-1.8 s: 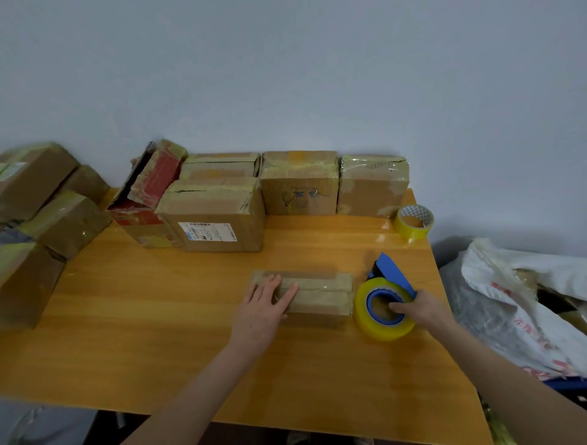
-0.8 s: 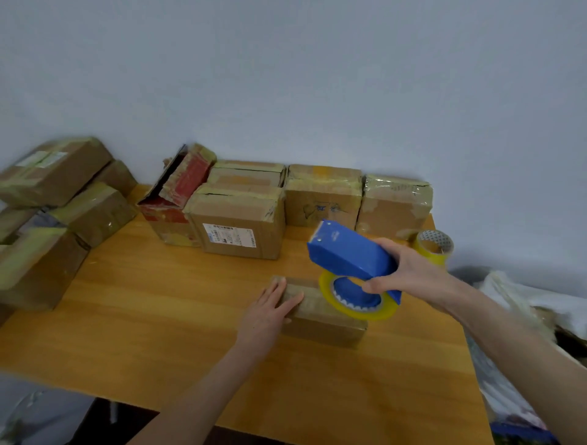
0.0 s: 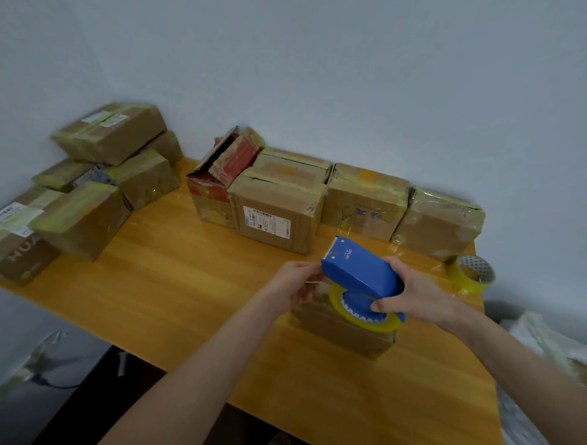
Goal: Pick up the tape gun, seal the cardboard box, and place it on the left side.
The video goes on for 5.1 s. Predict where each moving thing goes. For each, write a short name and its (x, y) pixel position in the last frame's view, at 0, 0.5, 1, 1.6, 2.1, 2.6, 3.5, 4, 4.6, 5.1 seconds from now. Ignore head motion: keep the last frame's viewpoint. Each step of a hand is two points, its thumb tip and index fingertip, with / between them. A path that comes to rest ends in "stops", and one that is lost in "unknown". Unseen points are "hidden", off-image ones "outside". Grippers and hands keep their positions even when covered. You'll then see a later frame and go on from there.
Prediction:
small narrow cardboard box: (343, 321) (343, 321) (343, 321) (343, 321) (346, 319) (350, 317) (356, 319) (349, 310) (344, 304) (343, 303)
blue tape gun with yellow tape roll: (364, 284) (349, 286) (365, 280) (360, 290) (361, 291) (404, 307) (428, 320) (413, 326) (435, 335) (436, 343)
left hand: (327, 265)/(328, 272) (301, 266)/(301, 271) (273, 258)/(267, 268) (292, 280)/(288, 288) (322, 313)/(319, 276) (321, 308)/(319, 276) (336, 307)/(333, 276) (338, 300)/(330, 269) (346, 311)/(345, 282) (359, 303)/(365, 282)
right hand: (370, 307)/(366, 269) (350, 298)/(347, 263) (359, 287)/(356, 251) (355, 298)/(355, 257) (349, 298)/(355, 254) (396, 313)/(387, 272) (419, 328)/(409, 283) (400, 336)/(401, 292) (429, 342)/(421, 297) (425, 352)/(422, 308)

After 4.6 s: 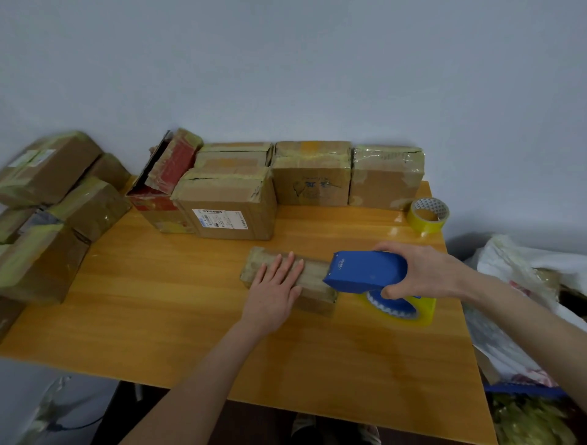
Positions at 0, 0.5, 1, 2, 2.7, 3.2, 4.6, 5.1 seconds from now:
small narrow cardboard box: (290, 280) (292, 279) (293, 280) (297, 280) (292, 285) (318, 279) (314, 262) (314, 262)
blue tape gun with yellow tape roll: (380, 284) (384, 292) (408, 298) (393, 298) (402, 293) (392, 262) (376, 260) (360, 277)
left hand: (300, 285)/(300, 258) (317, 274)/(320, 252) (316, 279)/(316, 257) (333, 279)/(330, 255) (328, 284)/(318, 271) (330, 281)/(336, 255) (321, 240)/(326, 255) (310, 257)/(311, 267)
right hand: (378, 292)/(367, 253) (379, 303)/(373, 262) (417, 311)/(401, 271) (398, 311)/(380, 273) (395, 297)/(391, 279) (387, 265)/(397, 242) (402, 283)/(373, 239) (367, 311)/(353, 255)

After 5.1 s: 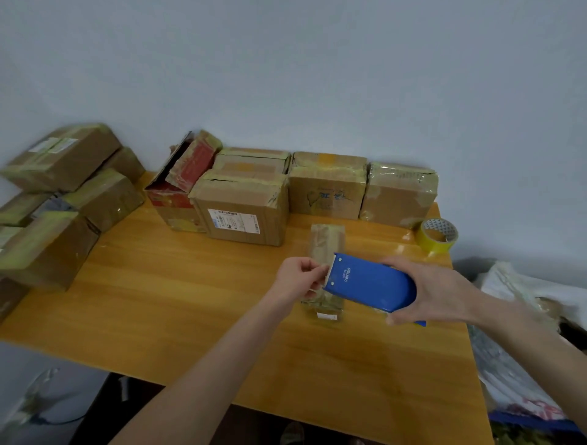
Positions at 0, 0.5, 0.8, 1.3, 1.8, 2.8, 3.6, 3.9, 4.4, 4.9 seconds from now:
blue tape gun with yellow tape roll: (377, 288) (404, 304) (406, 312) (398, 311) (392, 315) (380, 314) (396, 320) (402, 322) (389, 317) (415, 296)
left hand: (326, 265)/(327, 274) (278, 276)/(278, 285) (277, 287)/(276, 295) (286, 292)/(285, 301) (293, 289)/(291, 304) (319, 308)/(318, 280) (342, 315)/(342, 285) (328, 312)/(329, 285) (331, 316)/(338, 286) (328, 317)/(332, 289)
right hand: (383, 322)/(370, 267) (418, 329)/(394, 287) (414, 336)/(395, 292) (406, 330)/(391, 288) (396, 333)/(387, 287) (376, 331)/(371, 289) (391, 343)/(385, 288) (399, 340)/(390, 289) (377, 328)/(363, 287) (397, 299)/(399, 278)

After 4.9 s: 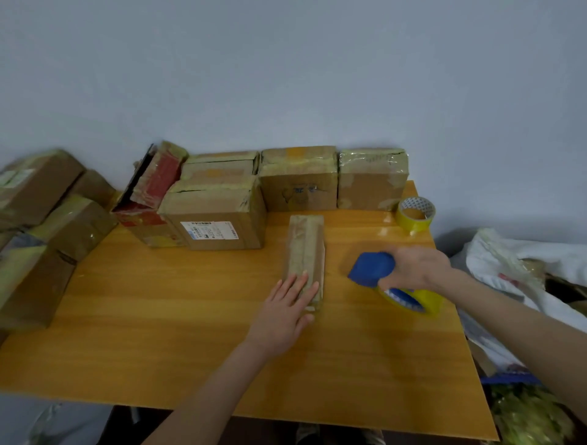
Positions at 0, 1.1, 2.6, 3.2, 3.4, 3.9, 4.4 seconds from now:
blue tape gun with yellow tape roll: (393, 281) (372, 286) stops
left hand: (313, 313)/(314, 284) (298, 294)/(282, 273) (293, 300)/(281, 287) (305, 278)/(289, 276) (291, 275)/(281, 272) (281, 270)/(299, 229) (293, 271)/(287, 266)
right hand: (378, 284)/(379, 263) (305, 292)/(322, 261) (310, 302)/(314, 272) (310, 278)/(323, 260) (313, 278)/(317, 256) (342, 267)/(356, 234) (314, 245)/(334, 221)

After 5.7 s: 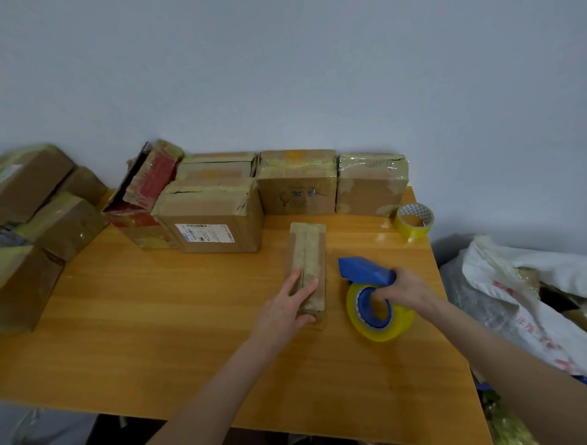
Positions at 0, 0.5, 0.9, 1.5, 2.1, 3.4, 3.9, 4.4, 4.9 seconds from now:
blue tape gun with yellow tape roll: (376, 298) (383, 281) (368, 276) (352, 302) (367, 312) (397, 318) (373, 309) (388, 325) (365, 289)
left hand: (313, 317)/(316, 276) (318, 314)/(311, 272) (305, 239)/(314, 259) (274, 276)/(275, 281) (257, 293)/(258, 299) (300, 329)/(316, 288) (302, 329)/(315, 288) (301, 330)/(315, 289) (310, 324)/(323, 285)
right hand: (371, 296)/(386, 277) (384, 292)/(385, 266) (388, 300)/(369, 251) (369, 320)/(344, 272) (381, 330)/(355, 283) (403, 338)/(378, 289) (372, 322)/(349, 290) (374, 335)/(367, 306) (369, 275)/(370, 282)

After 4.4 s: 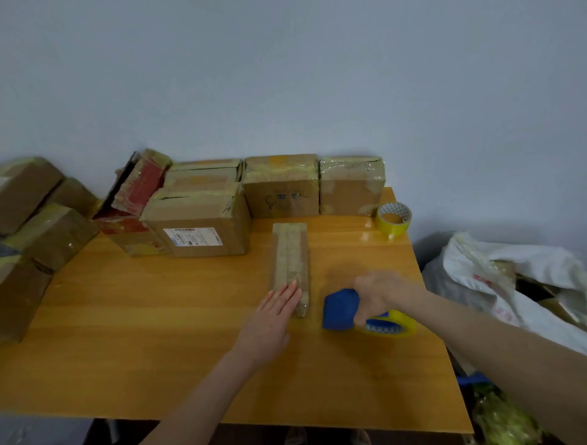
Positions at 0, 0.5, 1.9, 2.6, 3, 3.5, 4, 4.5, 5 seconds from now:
small narrow cardboard box: (291, 268) (292, 264) (290, 261) (291, 263) (291, 262) (289, 259) (281, 265) (179, 284) outside
blue tape gun with yellow tape roll: (367, 311) (347, 280) (359, 283) (359, 283) (359, 283) (359, 283) (359, 283) (359, 283) hidden
left hand: (287, 322)/(298, 281) (294, 315)/(306, 277) (281, 301)/(276, 295) (290, 306)/(272, 272) (281, 302)/(277, 278) (286, 290)/(279, 276) (281, 276)/(267, 264) (180, 301)/(170, 295) (0, 294)/outside
right hand: (355, 322)/(349, 297) (350, 267)/(353, 275) (304, 299)/(314, 263) (299, 308)/(304, 273) (304, 306)/(304, 275) (293, 299)/(308, 273) (285, 279)/(318, 267) (191, 321)/(216, 304) (10, 315)/(51, 282)

